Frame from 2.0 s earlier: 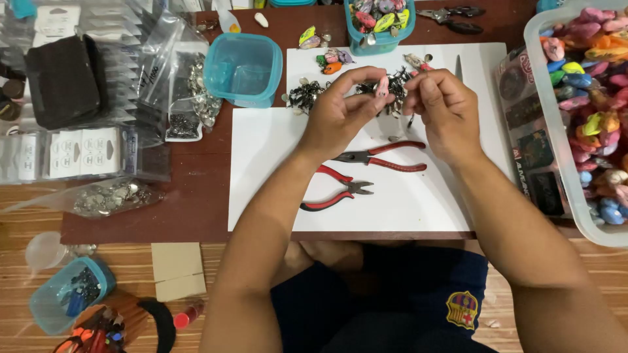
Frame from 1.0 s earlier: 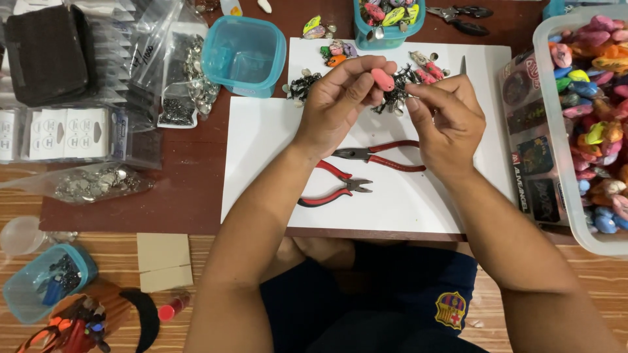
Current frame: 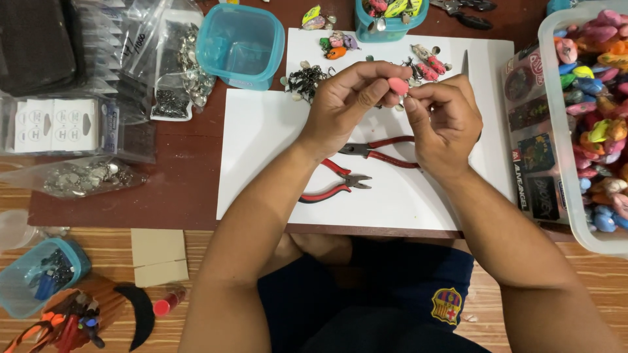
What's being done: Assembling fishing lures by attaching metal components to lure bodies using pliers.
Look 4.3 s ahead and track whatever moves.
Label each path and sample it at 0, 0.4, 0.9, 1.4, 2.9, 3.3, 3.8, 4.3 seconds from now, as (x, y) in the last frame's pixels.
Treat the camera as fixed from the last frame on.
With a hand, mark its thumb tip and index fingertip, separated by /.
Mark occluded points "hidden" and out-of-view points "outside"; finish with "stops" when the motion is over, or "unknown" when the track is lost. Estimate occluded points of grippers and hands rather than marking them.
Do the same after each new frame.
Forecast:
pink lure body: (397, 86) (398, 89) (400, 93) (402, 95) (409, 104) stops
left hand: (385, 88)/(400, 74) (385, 89)/(400, 78) (389, 94)/(403, 83) (390, 98)/(403, 86) (401, 112)/(410, 96) (398, 110)/(407, 97) (398, 111)/(407, 98) (403, 115)/(410, 101)
right hand: (407, 100)/(415, 93) (408, 101)/(413, 97) (406, 102)/(412, 97) (408, 103)/(412, 98) (407, 107)/(416, 103) (406, 109)/(415, 104) (406, 107)/(417, 106) (406, 110)/(411, 103)

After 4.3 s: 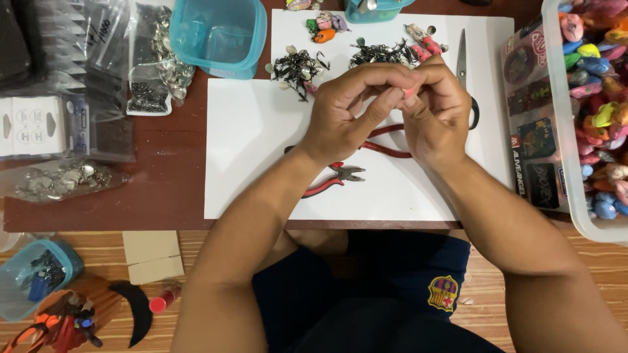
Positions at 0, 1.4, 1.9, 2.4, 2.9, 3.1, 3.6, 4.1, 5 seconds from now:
pink lure body: (409, 92) (377, 71) (361, 57) (379, 85) (372, 80) (376, 83) (373, 79) (371, 88) (375, 87)
black hook with metal spinner: hidden hidden hidden hidden hidden (369, 96) (356, 91) stops
left hand: (400, 102)/(407, 87) (387, 89)/(372, 63) (369, 66)/(355, 48) (391, 89)/(395, 73) (376, 84)/(382, 65) (383, 94)/(385, 75) (380, 90)/(380, 74) (378, 100)/(380, 89) (379, 99)/(381, 88)
right hand: (403, 95)/(408, 88) (375, 103)/(383, 92) (370, 101)/(375, 98) (401, 82)/(408, 72) (392, 81)/(397, 59) (398, 81)/(396, 71) (397, 82)/(399, 75) (400, 87)/(399, 90) (407, 99)/(409, 92)

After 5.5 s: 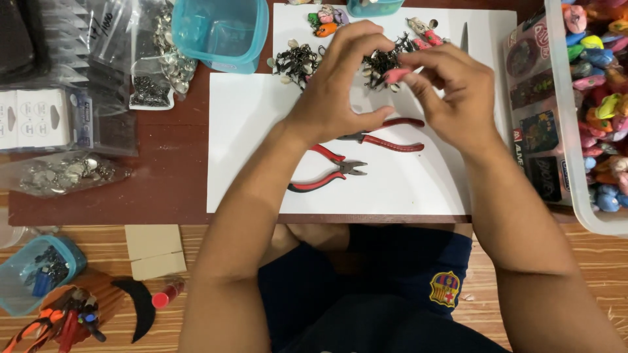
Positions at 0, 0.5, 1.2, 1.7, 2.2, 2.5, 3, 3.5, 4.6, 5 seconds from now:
pink lure body: (396, 76) (407, 65) (410, 64) (406, 66) (407, 67) (404, 72) (404, 74) (404, 74) (401, 70) (402, 65)
black hook with metal spinner: (378, 82) (387, 74) (390, 74) (386, 71) (390, 74) (393, 75) (392, 75) (393, 76) (388, 76) hidden
left hand: (386, 111)/(390, 49) (390, 94)/(391, 70) (381, 93)/(389, 66) (380, 69)/(382, 59) (383, 72)/(393, 69) (384, 74)/(387, 70) (388, 73)/(391, 67) (390, 76)/(392, 73) (383, 74)/(389, 69) (384, 70)/(382, 68)
right hand: (398, 77)/(401, 60) (405, 73)/(410, 56) (409, 70)/(413, 58) (405, 75)/(407, 61) (402, 77)/(407, 58) (400, 79)/(405, 65) (395, 82)/(405, 69) (397, 84)/(404, 68) (403, 82)/(408, 60) (425, 62)/(430, 60)

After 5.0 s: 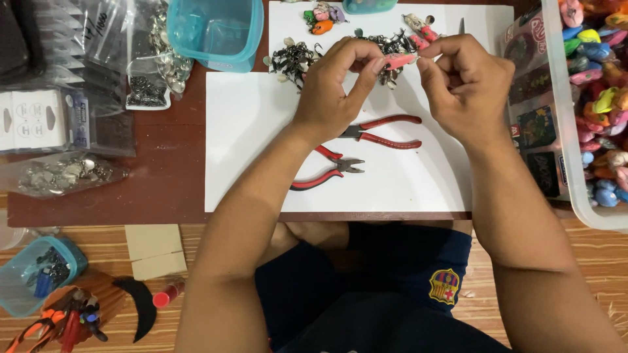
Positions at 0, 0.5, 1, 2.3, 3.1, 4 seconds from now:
pink lure body: (399, 61) (402, 59) (406, 61) (392, 78) (398, 74) (390, 78)
thin threading wire: (417, 56) (422, 51) (419, 50) hidden hidden (403, 69)
left hand: (381, 66)/(379, 63) (385, 69)/(386, 68) (387, 73)/(387, 71) (392, 78)/(399, 63) (401, 82)/(399, 67) (393, 74)/(396, 72)
right hand: (423, 57)/(427, 55) (434, 49)/(437, 50) (423, 51)/(426, 49) (404, 70)/(413, 64) (409, 67)/(412, 65) (413, 66)/(415, 65)

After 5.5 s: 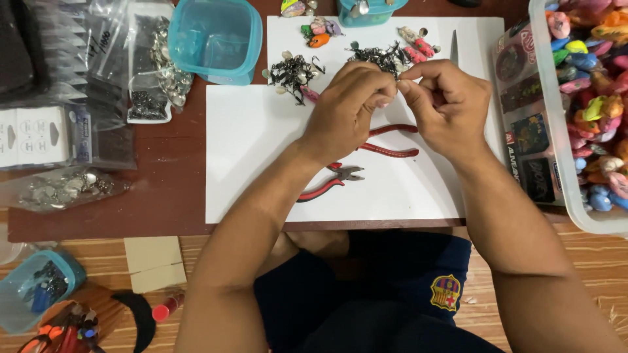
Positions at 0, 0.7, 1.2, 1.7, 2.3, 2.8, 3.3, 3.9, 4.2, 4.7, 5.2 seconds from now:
pink lure body: (383, 101) (389, 100) (387, 102) (382, 79) (363, 63) (379, 76) (381, 80) (389, 70) (392, 65) (389, 64) (361, 53)
thin threading wire: (397, 80) (401, 79) (400, 74) (399, 72) (388, 96) (379, 116) stops
left hand: (384, 96)/(389, 96) (392, 95)/(387, 93) (388, 95)/(387, 95) (381, 89)/(373, 79) (359, 66)/(353, 46) (381, 82)/(386, 60) (377, 78)/(385, 71) (383, 82)/(393, 62) (387, 78)/(396, 57) (383, 77)/(392, 59) (365, 62)/(380, 43)
right hand: (401, 84)/(406, 81) (410, 78)/(413, 77) (408, 77)/(413, 75) (404, 75)/(411, 68) (387, 115)/(373, 101) (395, 85)/(396, 79) (387, 95)/(397, 82) (400, 81)/(411, 64) (406, 76)/(415, 61) (400, 77)/(412, 55) (391, 155)/(388, 117)

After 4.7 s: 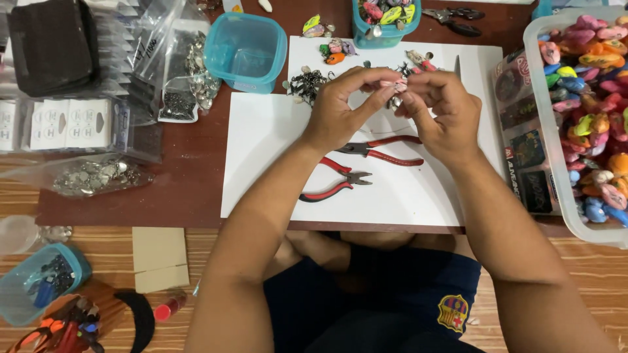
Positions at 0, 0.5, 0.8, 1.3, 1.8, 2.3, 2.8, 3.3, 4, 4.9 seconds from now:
pink lure body: (395, 85) (373, 75) (366, 61) (383, 101) (383, 97) (380, 91) (360, 80) (358, 80) (359, 87) (355, 87)
red-handled long-nose pliers: (371, 149) (373, 150) (405, 133) (438, 88) (433, 99) (431, 99) (406, 93) (403, 94) (403, 101) (401, 104)
left hand: (391, 95)/(398, 80) (376, 82)/(389, 68) (371, 71)/(374, 53) (377, 110)/(379, 98) (386, 109)/(389, 86) (380, 99)/(385, 79) (362, 90)/(368, 71) (359, 90)/(366, 70) (361, 94)/(371, 75) (358, 94)/(371, 80)
right hand: (404, 98)/(415, 79) (394, 168)/(392, 136) (425, 146)/(420, 133) (398, 106)/(401, 82) (397, 100)/(399, 91) (395, 100)/(400, 88) (408, 107)/(402, 88) (410, 109)/(402, 89) (404, 115)/(398, 108) (396, 116)/(393, 101)

